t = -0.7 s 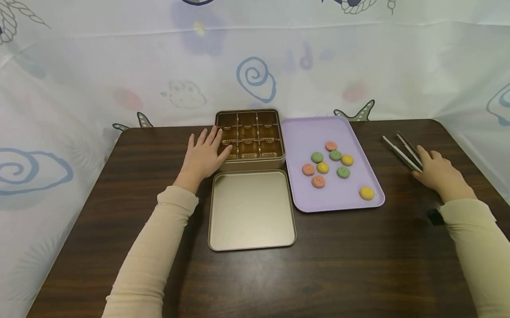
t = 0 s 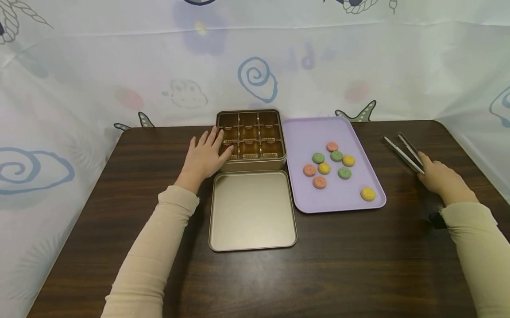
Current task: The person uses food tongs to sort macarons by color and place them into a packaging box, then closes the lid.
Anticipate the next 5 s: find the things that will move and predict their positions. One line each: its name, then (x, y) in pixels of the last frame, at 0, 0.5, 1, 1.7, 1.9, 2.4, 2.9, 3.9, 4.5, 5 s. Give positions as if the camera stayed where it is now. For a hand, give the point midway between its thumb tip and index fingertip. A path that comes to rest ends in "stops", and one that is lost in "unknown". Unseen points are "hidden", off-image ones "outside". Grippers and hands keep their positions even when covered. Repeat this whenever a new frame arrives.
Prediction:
metal food tongs: (409, 155) (409, 156) (406, 148) (384, 142) (375, 147) (367, 153) (365, 155) (366, 154) (366, 151) (353, 134)
pink macaron: (332, 147) (332, 147) (332, 147) (332, 147) (332, 147) (332, 147) (332, 146) (336, 144) (335, 136) (323, 117)
right hand: (415, 162) (419, 168) (410, 155) (387, 150) (378, 154) (370, 160) (367, 163) (369, 162) (367, 158) (355, 142)

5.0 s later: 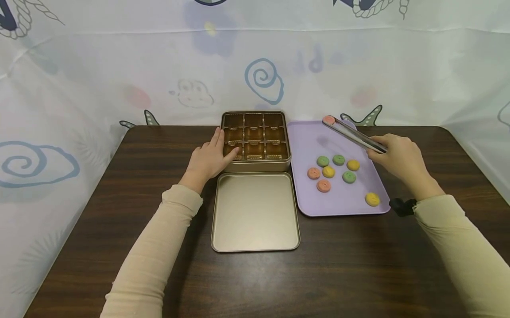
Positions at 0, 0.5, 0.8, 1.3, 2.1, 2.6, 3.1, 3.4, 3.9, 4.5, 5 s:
metal food tongs: (359, 138) (333, 126) (318, 126) (305, 131) (303, 133) (303, 131) (327, 132) (346, 139) (358, 154) (370, 166) (372, 172)
pink macaron: (329, 120) (303, 109) (289, 110) (277, 117) (277, 121) (273, 128) stops
right hand: (361, 146) (336, 134) (321, 133) (308, 137) (306, 140) (308, 141) (332, 140) (351, 148) (364, 162) (375, 173) (377, 178)

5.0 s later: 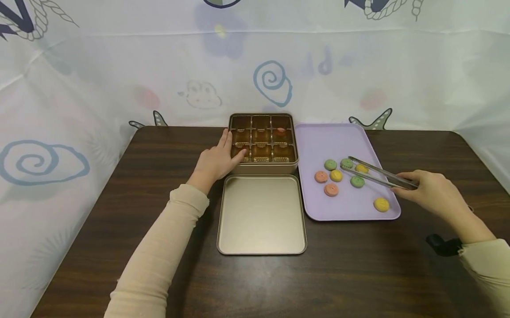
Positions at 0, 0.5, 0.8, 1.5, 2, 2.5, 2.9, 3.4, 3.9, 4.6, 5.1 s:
metal food tongs: (382, 176) (382, 176) (382, 176) (383, 170) (376, 152) (347, 148) (328, 147) (320, 148) (319, 148) (322, 145) (348, 149)
green macaron: (347, 163) (347, 163) (347, 163) (349, 155) (342, 134) (315, 132) (295, 133) (288, 136) (287, 136) (280, 143) (280, 143)
right hand: (387, 182) (385, 182) (386, 182) (387, 177) (382, 162) (353, 155) (335, 153) (326, 154) (324, 154) (330, 153) (354, 158)

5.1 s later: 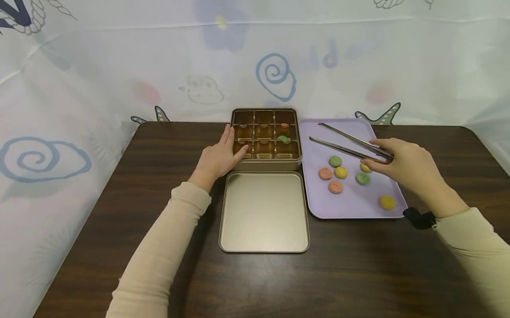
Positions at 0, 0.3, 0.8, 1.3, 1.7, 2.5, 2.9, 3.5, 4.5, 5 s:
metal food tongs: (354, 146) (370, 152) (384, 165) (396, 176) (402, 183) (404, 183) (397, 172) (370, 158) (328, 154) (326, 154)
green macaron: (363, 178) (363, 178) (363, 178) (363, 178) (363, 178) (363, 176) (356, 162) (332, 147) (292, 146) (292, 154)
right hand: (360, 155) (377, 162) (390, 172) (403, 180) (411, 187) (414, 186) (406, 178) (378, 167) (337, 161) (334, 160)

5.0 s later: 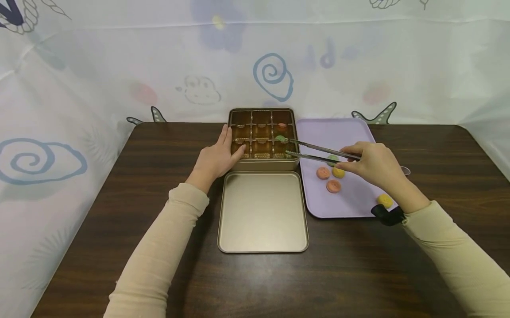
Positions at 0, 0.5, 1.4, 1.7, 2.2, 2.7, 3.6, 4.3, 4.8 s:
metal food tongs: (324, 154) (336, 152) (383, 165) (392, 169) (396, 173) (399, 178) (393, 162) (351, 134) (323, 126)
yellow macaron: (364, 165) (364, 165) (364, 165) (364, 165) (364, 165) (364, 165) (361, 146) (320, 117) (294, 112)
right hand: (332, 160) (342, 158) (388, 171) (399, 175) (406, 181) (411, 187) (399, 172) (359, 145) (331, 136)

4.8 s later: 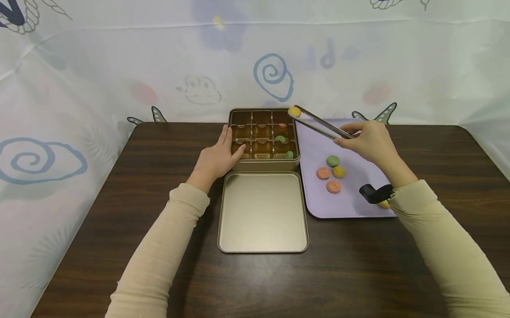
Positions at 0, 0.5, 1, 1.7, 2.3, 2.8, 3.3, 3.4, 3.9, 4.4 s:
metal food tongs: (323, 126) (300, 128) (290, 127) (298, 124) (328, 133) (353, 148) (380, 167) (385, 171) (405, 192) (423, 205)
yellow macaron: (294, 112) (274, 114) (262, 127) stops
right hand: (331, 136) (307, 136) (298, 135) (306, 131) (334, 143) (361, 156) (388, 172) (393, 176) (416, 195) (434, 213)

